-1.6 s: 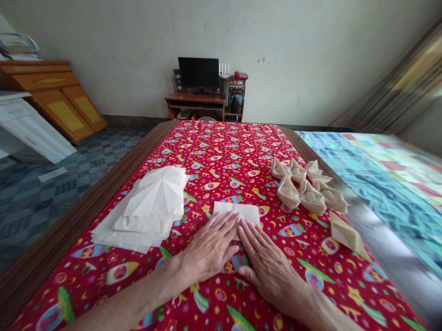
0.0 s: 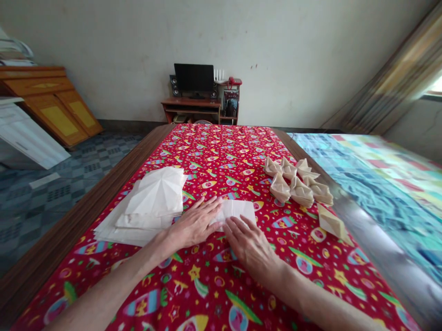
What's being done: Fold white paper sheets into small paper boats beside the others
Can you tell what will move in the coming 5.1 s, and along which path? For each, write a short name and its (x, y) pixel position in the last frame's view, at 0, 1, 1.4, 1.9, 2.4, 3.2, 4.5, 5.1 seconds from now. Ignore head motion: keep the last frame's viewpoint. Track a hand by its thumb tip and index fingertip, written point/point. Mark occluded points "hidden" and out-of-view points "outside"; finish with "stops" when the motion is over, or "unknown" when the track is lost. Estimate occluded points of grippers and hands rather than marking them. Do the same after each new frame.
white paper sheet being folded: (234, 214) (229, 226) (229, 220) (228, 215) stops
left hand: (221, 225)/(224, 207) (213, 233)/(225, 232) (214, 229)/(222, 231) (215, 217)/(216, 213) (216, 213)/(215, 194) (219, 212)/(223, 200) (225, 227)/(240, 217) (213, 237)/(226, 225)
right hand: (233, 240)/(223, 227) (247, 232)/(239, 229) (249, 233)/(241, 232) (245, 219)/(245, 225) (245, 218)/(247, 223) (245, 216)/(248, 223) (239, 232)/(230, 216) (245, 251)/(239, 225)

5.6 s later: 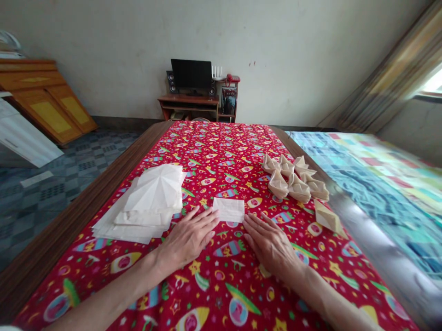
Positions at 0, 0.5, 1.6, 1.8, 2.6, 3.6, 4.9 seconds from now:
left hand: (215, 231)/(225, 221) (211, 228)/(218, 219) (225, 225)/(227, 227) (223, 224)/(224, 229) (223, 218)/(218, 225) (223, 219)/(226, 213) (205, 239)/(225, 228)
right hand: (248, 235)/(239, 224) (240, 217)/(246, 219) (242, 224)/(241, 228) (242, 226)/(242, 230) (242, 224)/(244, 228) (240, 234)/(233, 231) (249, 238)/(240, 230)

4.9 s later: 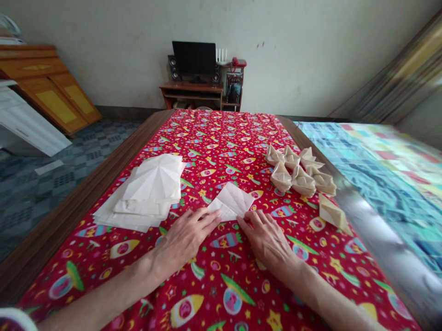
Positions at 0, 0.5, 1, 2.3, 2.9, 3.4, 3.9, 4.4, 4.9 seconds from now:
left hand: (202, 230)/(223, 220) (194, 233)/(215, 222) (213, 225)/(221, 218) (201, 232)/(221, 223) (203, 231)/(223, 221) (211, 235)/(226, 224) (216, 237)/(230, 225) (211, 234)/(227, 225) (209, 233)/(229, 223)
right hand: (247, 230)/(238, 223) (246, 228)/(238, 220) (256, 205)/(243, 199) (231, 222)/(233, 227) (230, 213)/(235, 218) (232, 212)/(236, 216) (231, 222)/(223, 218) (236, 252)/(228, 226) (244, 242)/(233, 228)

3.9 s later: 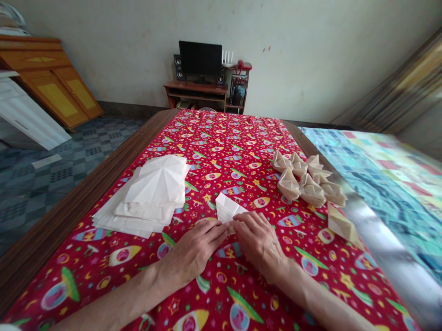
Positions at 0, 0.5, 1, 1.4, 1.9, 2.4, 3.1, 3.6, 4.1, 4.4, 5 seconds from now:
left hand: (222, 246)/(236, 234) (217, 242)/(234, 233) (214, 241)/(235, 231) (213, 238)/(237, 227) (208, 244)/(230, 239) (226, 222)/(235, 196) (225, 222)/(234, 202) (225, 223)/(234, 202) (225, 223)/(234, 203) (226, 222)/(231, 204) (227, 217)/(232, 200)
right hand: (238, 231)/(230, 226) (243, 262)/(234, 234) (251, 252)/(239, 237) (252, 250)/(241, 235) (255, 248)/(243, 237) (250, 225)/(255, 216) (250, 225)/(253, 217) (250, 224)/(251, 219) (252, 226)/(254, 221) (251, 226)/(253, 226) (254, 219)/(255, 223)

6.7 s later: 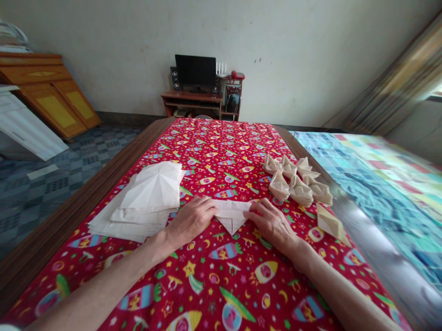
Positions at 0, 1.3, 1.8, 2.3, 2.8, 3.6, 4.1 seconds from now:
left hand: (213, 214)/(218, 216) (218, 238)/(227, 219) (215, 210)/(216, 209) (223, 215)/(219, 205) (219, 212)/(222, 207) (215, 214)/(215, 217) (213, 219)/(215, 221)
right hand: (251, 217)/(243, 216) (252, 237)/(243, 218) (243, 217)/(247, 220) (245, 214)/(244, 196) (246, 215)/(243, 205) (240, 222)/(240, 223) (246, 226)/(240, 226)

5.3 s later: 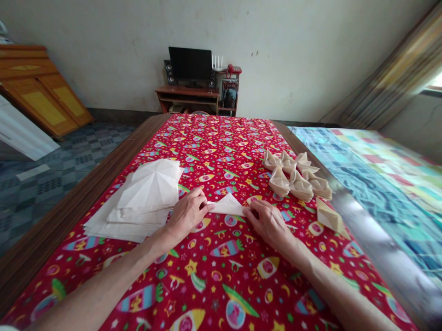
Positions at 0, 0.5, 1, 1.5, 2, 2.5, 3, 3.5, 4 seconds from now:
white paper sheet being folded: (229, 206) (229, 205) (230, 204) (229, 202) (229, 206) (226, 205) (225, 202) (219, 194) (226, 200)
left hand: (213, 203)/(205, 210) (216, 207)/(226, 202) (234, 232)/(241, 213) (232, 232)/(239, 213) (210, 229)/(220, 211) (213, 211)/(219, 209) (215, 210)/(221, 203) (223, 201)/(222, 187) (219, 200)/(224, 196)
right hand: (247, 210)/(252, 218) (246, 209)/(252, 218) (247, 210)/(251, 217) (239, 233)/(232, 211) (250, 234)/(242, 213) (233, 215)/(228, 213) (233, 213)/(228, 208) (231, 202)/(229, 205) (234, 197)/(232, 200)

